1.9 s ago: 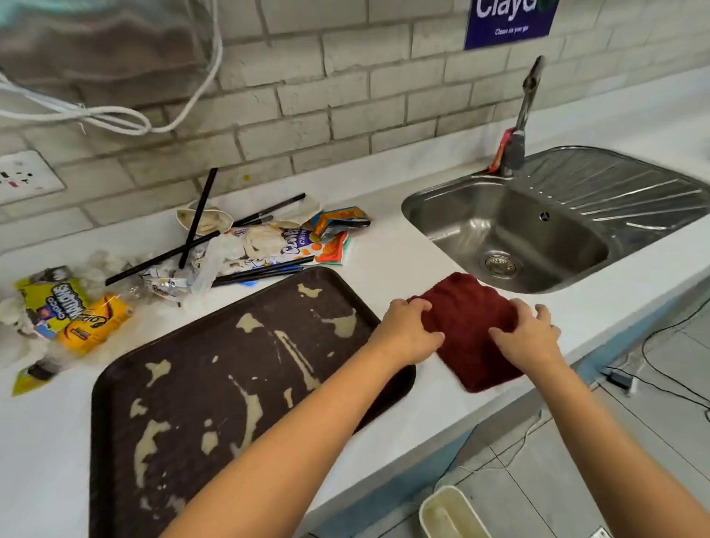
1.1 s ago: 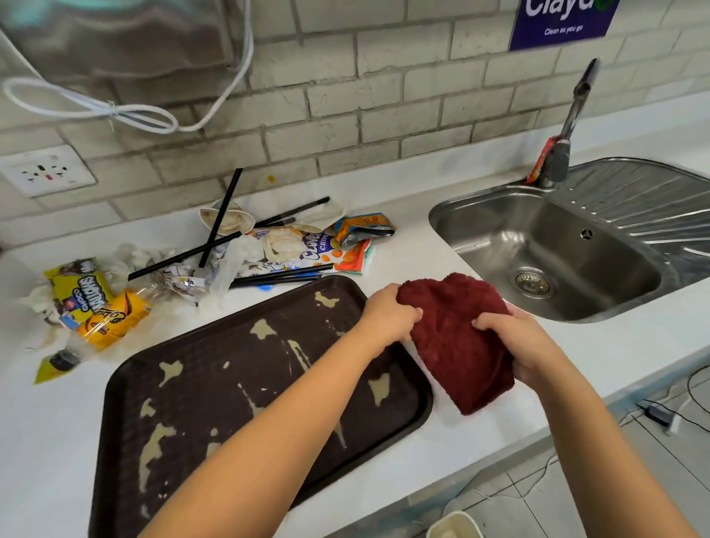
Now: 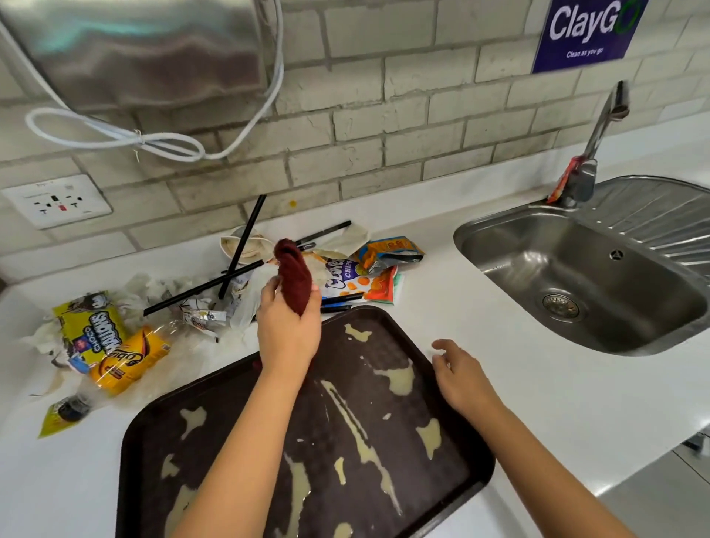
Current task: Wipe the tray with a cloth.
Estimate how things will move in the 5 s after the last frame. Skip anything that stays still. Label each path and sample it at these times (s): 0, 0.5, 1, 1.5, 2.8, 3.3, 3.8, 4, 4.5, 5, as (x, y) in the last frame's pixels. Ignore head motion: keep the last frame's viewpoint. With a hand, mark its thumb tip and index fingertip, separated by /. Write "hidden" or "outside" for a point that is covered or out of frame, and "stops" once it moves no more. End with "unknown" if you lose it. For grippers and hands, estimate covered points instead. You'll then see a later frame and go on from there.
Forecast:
dark red cloth: (293, 277) (325, 343) (361, 382) (325, 360) (325, 371) (360, 413) (358, 388) (356, 389) (379, 425) (355, 408)
dark brown plastic tray: (305, 449) (301, 444) (303, 458) (304, 454) (305, 452) (304, 462) (298, 466) (300, 467) stops
left hand: (316, 286)/(299, 279) (373, 334)/(351, 315) (411, 382)/(391, 367) (365, 336)/(343, 330) (364, 344)/(351, 325) (410, 431)/(422, 400) (416, 385)/(407, 360) (403, 377)/(394, 352) (438, 462)/(446, 427) (418, 419)/(423, 387)
right hand: (435, 358)/(428, 351) (434, 368)/(414, 359) (435, 367)/(420, 362) (434, 368)/(414, 358) (435, 365)/(412, 355) (435, 367)/(413, 359) stops

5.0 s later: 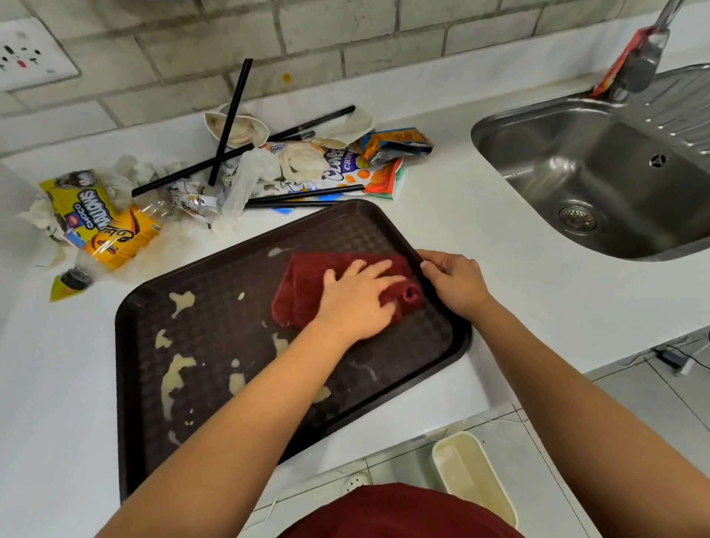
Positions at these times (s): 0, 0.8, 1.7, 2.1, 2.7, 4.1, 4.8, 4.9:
dark red cloth: (342, 291) (333, 310) (354, 324) (364, 339) (345, 334) (287, 281) (305, 280) (272, 302)
dark brown plastic tray: (286, 333) (290, 329) (294, 334) (292, 329) (301, 322) (300, 318) stops
left hand: (402, 303)/(412, 276) (381, 337)/(405, 312) (402, 343)/(423, 330) (336, 316)/(347, 296) (129, 332)/(115, 310) (124, 335)/(107, 307) stops
right hand: (425, 258)/(410, 250) (426, 259)/(411, 252) (427, 258)/(414, 251) (431, 253)/(424, 236) (300, 354)/(312, 296) (226, 298)/(220, 278) (245, 295)/(237, 269) (216, 322)/(202, 297)

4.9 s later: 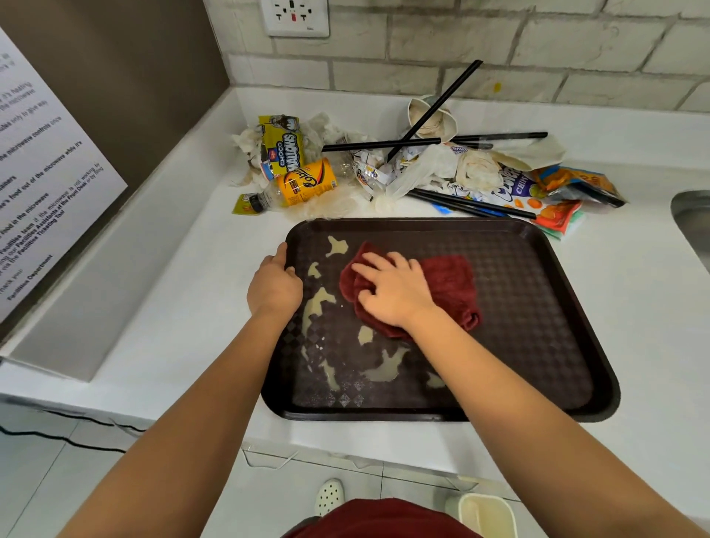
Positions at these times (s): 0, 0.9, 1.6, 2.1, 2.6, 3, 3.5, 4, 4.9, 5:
dark red cloth: (413, 291) (500, 304) (500, 340) (491, 354) (444, 328) (393, 356) (419, 339) (405, 318) (393, 307) (378, 315)
left hand: (285, 263)/(280, 236) (277, 295)/(275, 273) (278, 297)/(271, 276) (278, 297)/(272, 276) (277, 300)/(271, 279) (275, 298)/(270, 279) (270, 296)/(270, 277) stops
right hand: (360, 287)/(353, 260) (442, 280)/(448, 259) (451, 337)/(425, 316) (425, 373)/(398, 346) (386, 313)/(377, 293) (342, 381)/(314, 386) (353, 339)/(331, 333) (351, 301)/(342, 284) (333, 310)/(311, 300) (322, 329)/(295, 321)

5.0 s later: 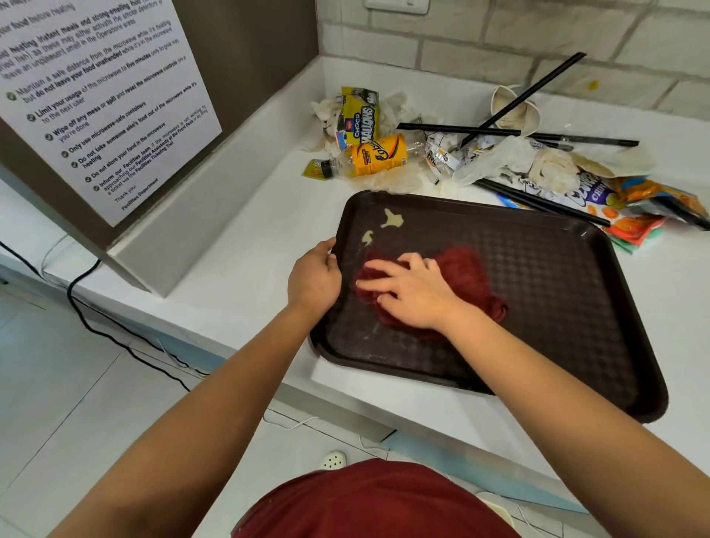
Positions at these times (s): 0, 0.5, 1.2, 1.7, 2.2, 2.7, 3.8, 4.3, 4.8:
dark red cloth: (430, 289) (480, 291) (451, 317) (523, 292) (537, 292) (446, 243) (432, 264) (508, 277) (442, 293)
dark brown plastic tray: (485, 297) (486, 291) (483, 291) (482, 292) (481, 293) (479, 295) (496, 317) stops
left hand: (330, 250)/(331, 235) (330, 251)/(331, 234) (330, 251)/(330, 234) (332, 253)/(330, 235) (343, 229)/(340, 210) (342, 229)/(340, 209) (352, 235)/(354, 215) (353, 237)/(354, 220) (351, 235)/(353, 221)
right hand: (374, 292)/(350, 281) (425, 283)/(408, 274) (411, 350)/(382, 357) (473, 277)/(458, 270) (479, 266)/(482, 248) (401, 223)/(397, 204) (381, 260)/(362, 249) (452, 246)/(450, 227) (392, 307)/(370, 301)

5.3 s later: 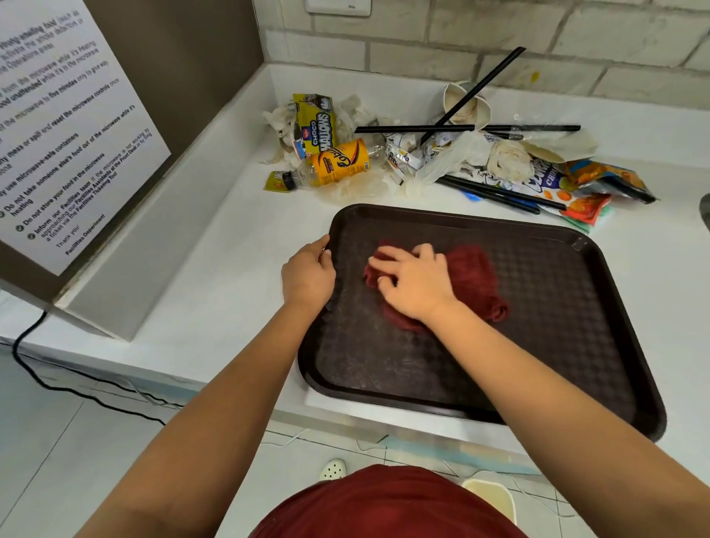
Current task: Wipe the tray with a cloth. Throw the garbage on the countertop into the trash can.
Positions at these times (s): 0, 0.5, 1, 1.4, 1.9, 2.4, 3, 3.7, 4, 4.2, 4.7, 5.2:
dark red cloth: (436, 286) (453, 322) (567, 333) (503, 319) (465, 308) (559, 296) outside (687, 384) (685, 386) (692, 387) (677, 364) (677, 364)
dark brown plastic tray: (475, 312) (466, 310) (457, 314) (471, 318) (471, 318) (471, 318) (471, 318) (471, 318) (471, 318) (471, 318) (471, 318) (430, 321)
left hand: (323, 248)/(323, 233) (324, 248)/(323, 231) (326, 251)/(323, 232) (481, 302)/(464, 248) (474, 299)/(497, 291) (567, 233)/(592, 255) outside (680, 363)/(671, 360) (696, 375)/(685, 355) (633, 336)/(626, 307) (331, 287)/(316, 254) (267, 288)/(273, 265)
right hand: (374, 277)/(362, 259) (400, 329)/(381, 320) (519, 295)/(502, 285) (508, 273)/(497, 250) (542, 275)/(541, 262) (650, 282)/(652, 265) outside outside outside outside (612, 333)/(615, 307) (577, 328)/(580, 311)

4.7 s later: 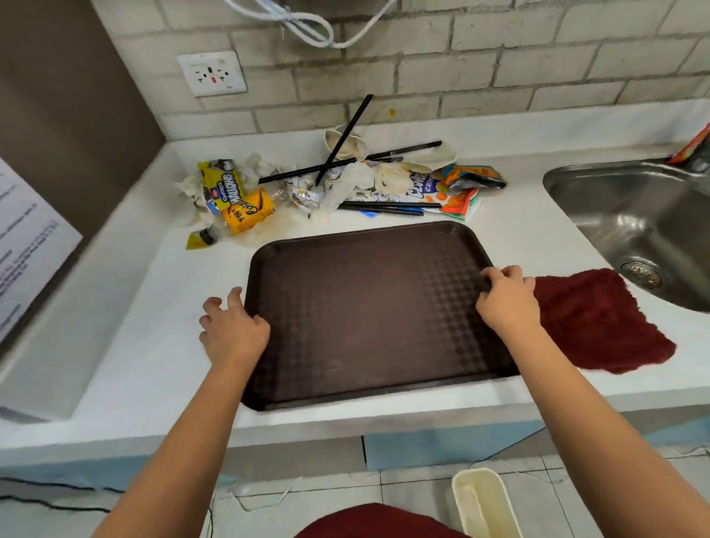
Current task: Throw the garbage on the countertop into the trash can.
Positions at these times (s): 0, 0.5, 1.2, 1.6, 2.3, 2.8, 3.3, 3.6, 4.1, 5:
dark brown plastic tray: (374, 311) (341, 322) (259, 326) (256, 324) (264, 324) (268, 322) (267, 319) (265, 315) (265, 325) (265, 325)
left hand: (253, 318)/(235, 293) (194, 334)/(198, 313) (149, 326)/(154, 307) (140, 322)/(146, 306) (156, 330)/(144, 307) (156, 330)/(144, 306) (157, 329)/(146, 306) (157, 329)/(147, 310) (196, 288)/(190, 271) (231, 226)/(217, 197)
right hand: (488, 292)/(487, 272) (461, 296)/(463, 282) (373, 296)/(379, 282) (363, 295)/(369, 283) (361, 296)/(368, 285) (361, 297)/(368, 284) (359, 294)/(367, 282) (359, 295)/(365, 286) (339, 269)/(346, 250) (266, 236)/(267, 226)

